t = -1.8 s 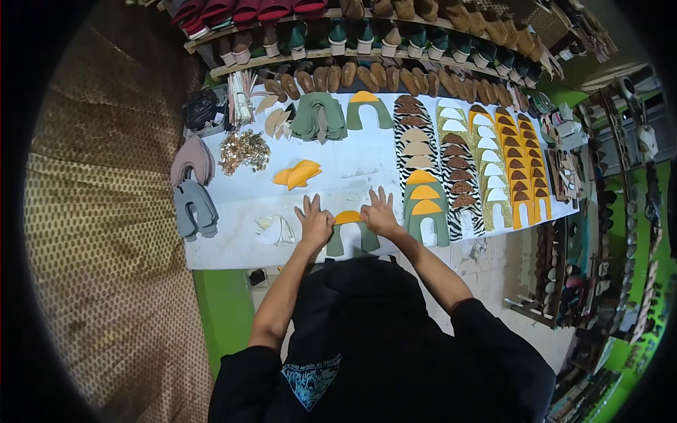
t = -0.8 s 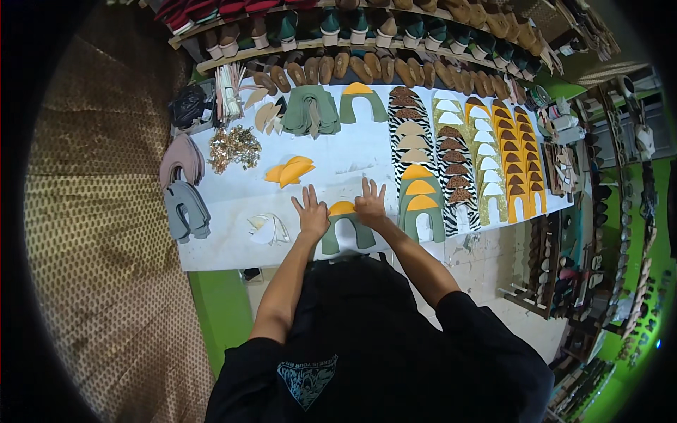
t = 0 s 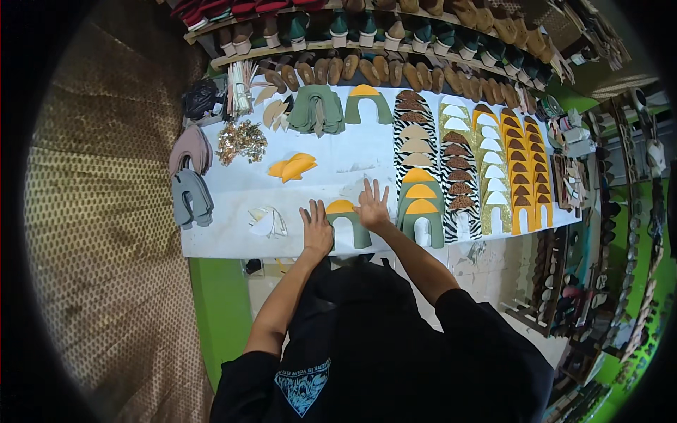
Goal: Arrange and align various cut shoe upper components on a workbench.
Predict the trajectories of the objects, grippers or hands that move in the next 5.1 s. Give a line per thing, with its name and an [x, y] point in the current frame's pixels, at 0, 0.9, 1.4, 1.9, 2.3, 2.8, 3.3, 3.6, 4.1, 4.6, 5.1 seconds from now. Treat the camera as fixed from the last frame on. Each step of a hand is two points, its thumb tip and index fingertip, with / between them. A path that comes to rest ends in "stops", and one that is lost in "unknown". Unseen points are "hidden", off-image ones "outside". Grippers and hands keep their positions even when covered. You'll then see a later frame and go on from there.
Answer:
green U-shaped shoe upper: [343, 215] [343, 215] [343, 215] [343, 215] [345, 215] [365, 160] [368, 110] [366, 105] [364, 105] [362, 105] [371, 98]
yellow half-moon toe cap: [340, 206] [340, 205] [340, 205] [340, 205] [344, 207] [365, 154] [366, 109] [364, 106] [362, 108] [361, 107] [364, 101]
left hand: [327, 225]/[321, 212] [329, 221]/[322, 214] [328, 222]/[324, 215] [327, 220]/[324, 215] [328, 211]/[329, 211] [345, 159]/[344, 158] [348, 116]/[345, 114] [346, 114]/[343, 109] [346, 108]/[343, 104] [342, 106]/[343, 101] [309, 101]/[306, 92]
right hand: [355, 207]/[361, 197] [355, 223]/[343, 208] [362, 220]/[360, 207] [357, 209]/[362, 206] [362, 211]/[364, 209] [382, 161]/[384, 163] [378, 116]/[383, 116] [374, 111]/[380, 111] [376, 115]/[379, 112] [372, 111]/[376, 108] [347, 104]/[351, 98]

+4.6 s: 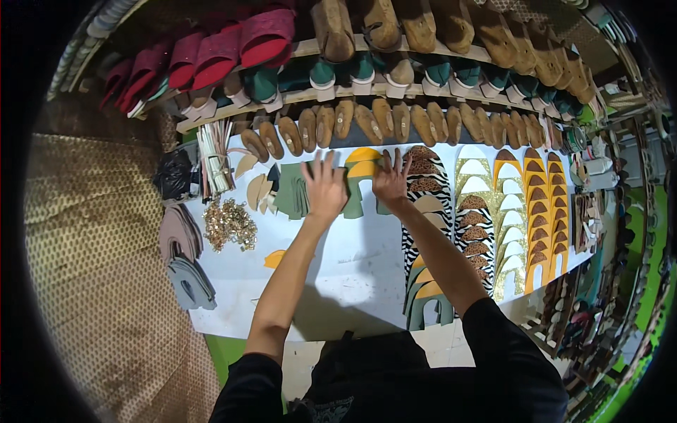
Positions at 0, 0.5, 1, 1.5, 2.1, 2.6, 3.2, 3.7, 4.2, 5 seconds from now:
green U-shaped shoe upper: [363, 179] [374, 187] [374, 187] [374, 187] [374, 187] hidden hidden hidden hidden hidden
green U-shaped shoe upper: [294, 172] [294, 172] [294, 172] [300, 175] [285, 199] [269, 250] [279, 292] [298, 290] [342, 328] [362, 307]
left hand: [339, 179]/[339, 172] [298, 175]/[293, 163] [299, 174]/[296, 163] [300, 196]/[299, 194] [288, 226]/[284, 217] [253, 266]/[251, 254] [293, 307]/[258, 256] [275, 294]/[273, 283] [336, 323]/[325, 310] [344, 319]/[333, 309]
right hand: [376, 173]/[380, 165] [345, 174]/[350, 164] [340, 178]/[341, 166] [318, 195]/[309, 184] [299, 220]/[299, 215] [302, 255]/[304, 249] [308, 294]/[313, 283] [354, 297]/[357, 286] [357, 321]/[363, 316] [385, 304]/[386, 281]

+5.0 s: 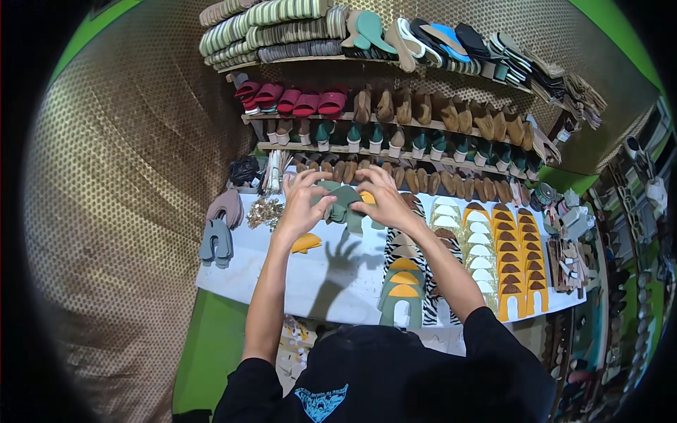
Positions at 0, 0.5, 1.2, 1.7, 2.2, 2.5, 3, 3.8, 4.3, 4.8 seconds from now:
green U-shaped shoe upper: [343, 198] [323, 190] [288, 191] [287, 194] [291, 197] [303, 197] [317, 189] [309, 193] [297, 204] [309, 203]
left hand: [332, 201]/[328, 199] [308, 185]/[306, 181] [271, 177]/[270, 178] [275, 192]/[274, 191] [278, 201]/[282, 186] [299, 208]/[298, 201] [310, 193]/[309, 179] [306, 210]/[304, 203] [301, 224]/[302, 207] [316, 222]/[320, 209]
right hand: [355, 204]/[357, 188] [337, 204]/[341, 194] [294, 195]/[302, 190] [290, 209]/[299, 203] [297, 201]/[302, 197] [303, 205]/[312, 196] [324, 196]/[329, 187] [318, 195]/[324, 189] [289, 206]/[301, 195] [301, 209]/[314, 201]

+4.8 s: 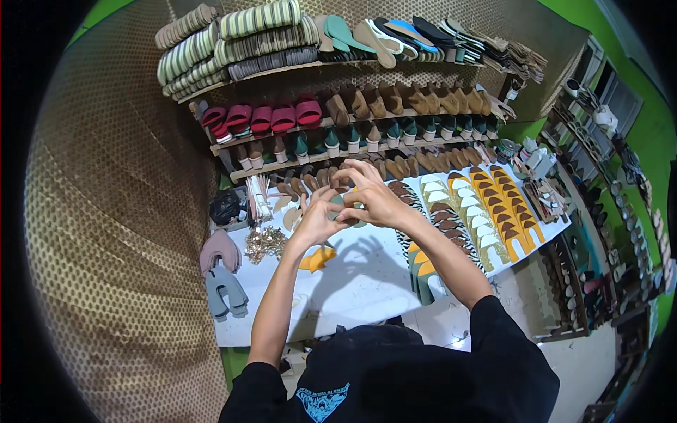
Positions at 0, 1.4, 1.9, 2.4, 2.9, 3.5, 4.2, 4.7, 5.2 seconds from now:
green U-shaped shoe upper: [340, 211] [361, 281] [363, 308] [364, 303] [360, 292] stops
left hand: [351, 228]/[348, 215] [343, 293]/[342, 291] [349, 318]/[342, 319] [350, 312]/[345, 310] [346, 299]/[340, 295] [345, 300]/[344, 293] [342, 311]/[343, 312] [324, 297]/[320, 294] [321, 275]/[310, 265]
right hand: [343, 219]/[351, 206] [379, 274]/[380, 272] [384, 304]/[386, 302] [379, 297]/[383, 296] [374, 288]/[377, 285] [374, 288]/[374, 281] [375, 297]/[378, 296] [359, 301]/[365, 298] [352, 306]/[357, 305]

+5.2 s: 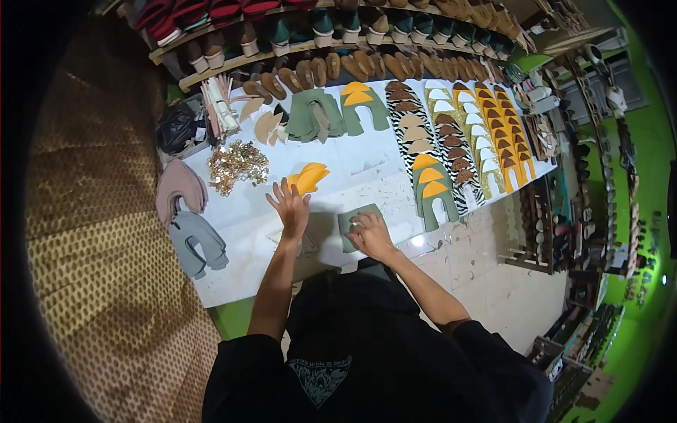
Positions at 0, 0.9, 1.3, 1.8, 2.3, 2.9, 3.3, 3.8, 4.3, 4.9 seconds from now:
yellow half-moon toe cap: [306, 182] [300, 204] [315, 203] [340, 201] [362, 194] [365, 188] [356, 179] [347, 173] [347, 174] [352, 158]
left hand: [306, 196]/[292, 185] [296, 217]/[288, 205] [310, 219]/[297, 194] [334, 212]/[331, 210] [359, 203]/[344, 184] [367, 197]/[362, 194] [358, 188]/[352, 189] [341, 181]/[338, 180] [340, 178]/[337, 178] [347, 164]/[340, 166]
right hand: [350, 236]/[356, 234] [310, 213]/[306, 188] [331, 205]/[326, 189] [353, 206]/[352, 195] [382, 194]/[382, 192] [382, 192]/[379, 181] [371, 183]/[374, 178] [361, 181]/[362, 168] [363, 178]/[366, 173] [378, 163]/[380, 161]

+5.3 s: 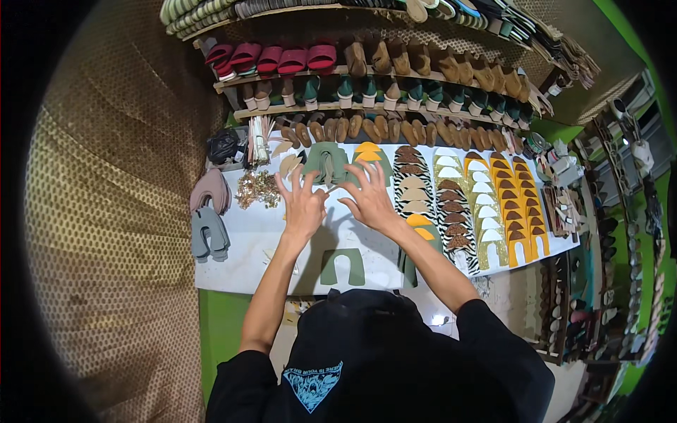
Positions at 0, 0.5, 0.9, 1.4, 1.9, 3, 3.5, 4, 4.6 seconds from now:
yellow half-moon toe cap: [333, 189] [332, 189] [328, 184] [327, 183] [320, 187] [323, 208] [337, 221] [344, 265] [341, 247]
left hand: [322, 199]/[320, 198] [323, 196]/[321, 194] [313, 183]/[306, 182] [312, 199]/[307, 196] [287, 195]/[292, 188] [306, 208]/[306, 207] [316, 228]/[313, 226] [328, 269]/[328, 268] [327, 250]/[320, 245]
right hand: [345, 198]/[347, 189] [343, 191]/[347, 190] [339, 192]/[343, 190] [339, 194]/[338, 193] [329, 203]/[330, 206] [346, 221]/[351, 211] [357, 218]/[360, 216] [361, 263]/[362, 255] [358, 250]/[360, 241]

